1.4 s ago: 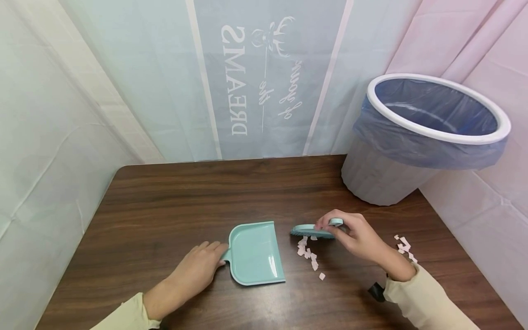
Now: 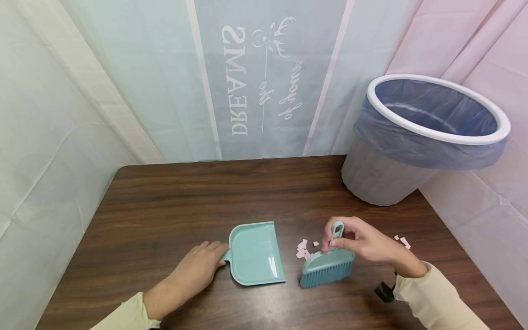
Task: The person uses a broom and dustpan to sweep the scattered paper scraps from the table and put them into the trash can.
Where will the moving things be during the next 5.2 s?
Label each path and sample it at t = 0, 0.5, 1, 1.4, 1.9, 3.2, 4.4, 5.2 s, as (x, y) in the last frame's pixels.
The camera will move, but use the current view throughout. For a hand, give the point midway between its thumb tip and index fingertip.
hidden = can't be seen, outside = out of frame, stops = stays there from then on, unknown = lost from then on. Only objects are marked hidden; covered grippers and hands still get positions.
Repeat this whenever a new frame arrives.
teal hand broom: (328, 263) (320, 246) (329, 223) (340, 221) (341, 229) (292, 250) (298, 244) (350, 235)
pile of pink paper scraps: (304, 249) (304, 249) (304, 249) (304, 249) (304, 249) (280, 253) (262, 262) (262, 262)
right hand: (335, 246) (332, 232) (348, 205) (355, 206) (349, 216) (294, 231) (311, 222) (373, 212)

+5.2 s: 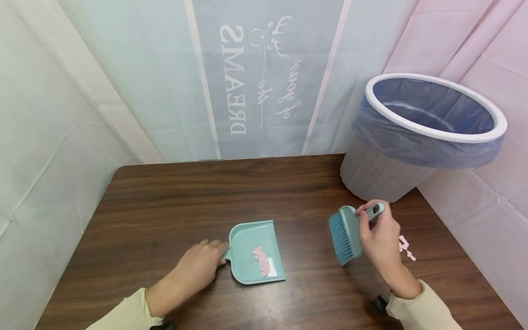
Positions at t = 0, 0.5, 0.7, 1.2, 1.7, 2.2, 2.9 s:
teal dustpan: (254, 252) (254, 252) (255, 252) (256, 249) (253, 230) (260, 190) (268, 142)
teal hand broom: (348, 233) (379, 233) (388, 235) (392, 237) stops
pile of pink paper scraps: (262, 260) (262, 260) (262, 260) (263, 258) (260, 239) (269, 199) (278, 149)
left hand: (228, 258) (229, 258) (229, 258) (229, 255) (228, 234) (229, 193) (235, 142)
right hand: (371, 210) (404, 212) (413, 212) (420, 214) stops

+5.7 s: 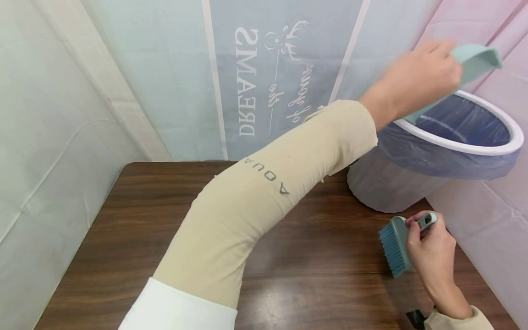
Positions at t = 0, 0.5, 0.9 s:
teal dustpan: (464, 72) (478, 71) (460, 71)
left hand: (453, 66) (463, 55) (438, 47)

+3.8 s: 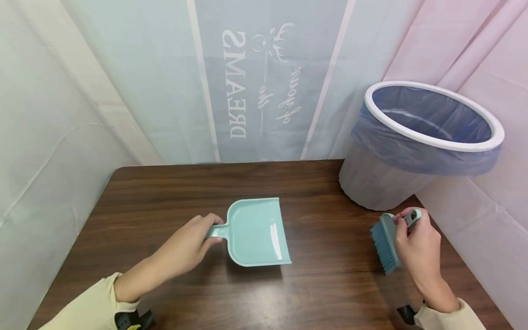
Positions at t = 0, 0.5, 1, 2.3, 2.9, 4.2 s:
teal dustpan: (256, 232) (249, 256) stops
teal hand broom: (389, 241) (389, 241) (389, 241) (386, 236) (417, 234) (399, 242)
pile of pink paper scraps: hidden hidden hidden (402, 256) (402, 256) (392, 253)
left hand: (226, 236) (220, 260) (220, 265) stops
right hand: (410, 217) (410, 217) (409, 217) (412, 213) (449, 211) (414, 221)

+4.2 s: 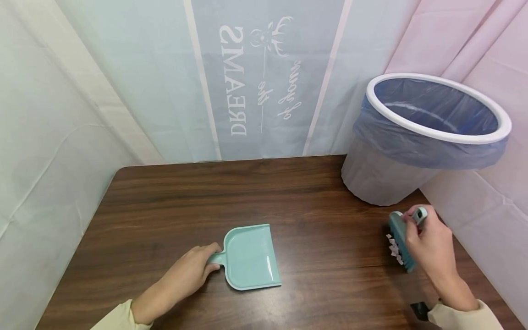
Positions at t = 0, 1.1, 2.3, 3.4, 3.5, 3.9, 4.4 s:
teal hand broom: (403, 238) (370, 237) (426, 232) (363, 240) (360, 240) (349, 239) (329, 239)
pile of pink paper scraps: (395, 249) (355, 249) (356, 249) (353, 248) (351, 248) (340, 248) (317, 248)
right hand: (418, 217) (388, 217) (445, 212) (377, 219) (373, 220) (360, 219) (341, 217)

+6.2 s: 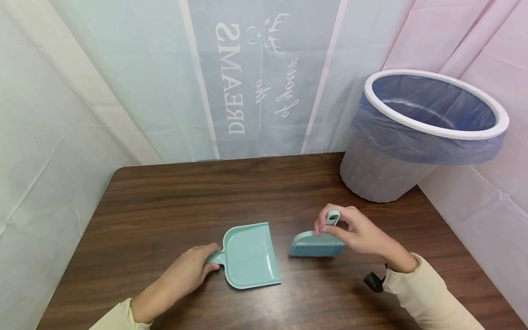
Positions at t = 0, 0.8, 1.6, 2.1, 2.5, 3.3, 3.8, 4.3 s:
teal hand broom: (318, 241) (326, 227) (325, 227) (301, 234) (282, 252) (293, 238) (314, 237) (345, 231)
pile of pink paper scraps: (306, 245) (306, 245) (306, 245) (287, 248) (272, 251) (261, 259) stops
right hand: (326, 232) (337, 210) (328, 223) (300, 233) (280, 235) (305, 218) (327, 214) (363, 208)

